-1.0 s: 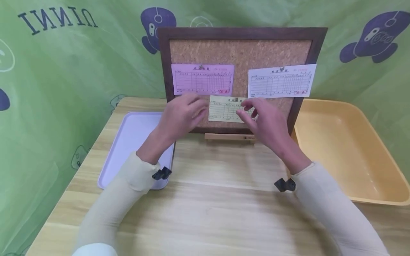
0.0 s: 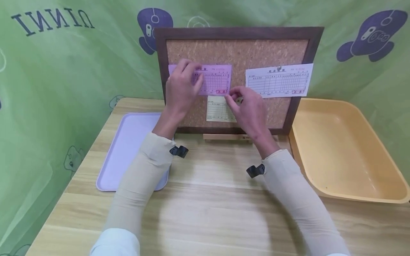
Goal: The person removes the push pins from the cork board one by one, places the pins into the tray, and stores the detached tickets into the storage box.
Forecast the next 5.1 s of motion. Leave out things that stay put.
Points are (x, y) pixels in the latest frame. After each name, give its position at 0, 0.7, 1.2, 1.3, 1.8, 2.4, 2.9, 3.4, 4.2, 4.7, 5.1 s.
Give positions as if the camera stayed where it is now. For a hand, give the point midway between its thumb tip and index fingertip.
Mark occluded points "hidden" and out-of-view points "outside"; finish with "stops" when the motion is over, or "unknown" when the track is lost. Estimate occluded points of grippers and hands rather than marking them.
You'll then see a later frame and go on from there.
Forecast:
right hand: (228, 94) (229, 91) (229, 90) (229, 91) (229, 84) (226, 74) (226, 74) (227, 74) (228, 76) (227, 79) (227, 79)

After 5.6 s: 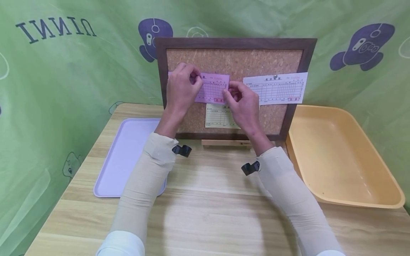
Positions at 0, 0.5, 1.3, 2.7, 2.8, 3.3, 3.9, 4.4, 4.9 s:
pink paper ticket: (202, 87) (201, 88) (201, 88) (201, 88) (201, 88) (201, 89) (204, 90) (223, 96) (247, 115)
metal push pin: (199, 76) (199, 76) (199, 77) (198, 80) (198, 81) (197, 82) (193, 86) (182, 96) (165, 114)
left hand: (197, 74) (197, 75) (196, 75) (196, 79) (196, 80) (195, 82) (189, 85) (177, 96) (162, 113)
right hand: (225, 88) (225, 88) (225, 89) (225, 88) (225, 88) (226, 89) (230, 90) (252, 95) (278, 114)

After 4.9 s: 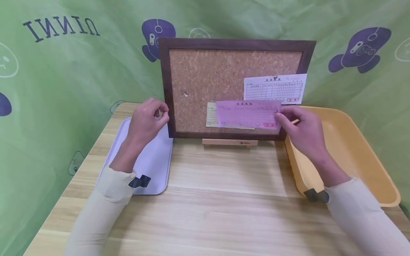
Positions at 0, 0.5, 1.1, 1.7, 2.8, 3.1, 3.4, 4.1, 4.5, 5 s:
pink paper ticket: (248, 114) (282, 127) (301, 138) (311, 146) (317, 158) (317, 160) stops
metal push pin: (167, 112) (160, 127) (160, 142) (159, 149) (161, 151) (161, 152) (161, 152) hidden hidden (159, 154)
left hand: (164, 111) (156, 127) (156, 143) (155, 150) (156, 153) (158, 152) (160, 153) (173, 148) (191, 140) (224, 127)
right hand: (278, 114) (314, 128) (333, 142) (341, 149) (337, 159) (336, 160) (335, 161) (334, 156) (320, 142) (315, 119)

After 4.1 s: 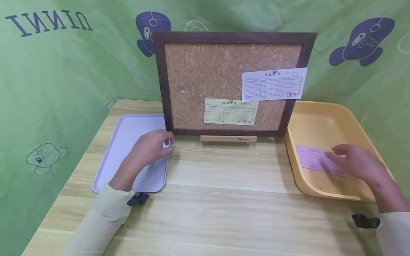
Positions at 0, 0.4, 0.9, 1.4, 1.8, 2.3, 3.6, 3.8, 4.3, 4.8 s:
left hand: (171, 146) (189, 138) (222, 124) (245, 110) (258, 94) (264, 85) (279, 70) stops
right hand: (334, 152) (320, 138) (315, 115) (311, 100) (305, 93) (306, 91) (303, 97) stops

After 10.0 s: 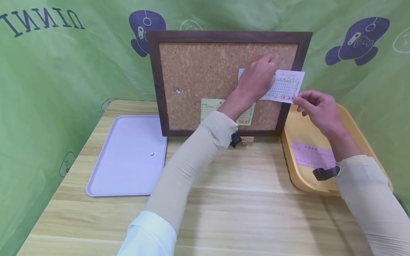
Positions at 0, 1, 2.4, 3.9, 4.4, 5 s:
white paper ticket: (272, 86) (273, 86) (281, 89) (307, 104) (315, 110) (313, 122)
metal push pin: hidden hidden hidden (170, 119) (157, 133) (153, 139)
left hand: (275, 66) (273, 69) (253, 85) (166, 120) (153, 133) (149, 141)
right hand: (296, 99) (296, 99) (305, 105) (337, 124) (344, 130) (345, 139)

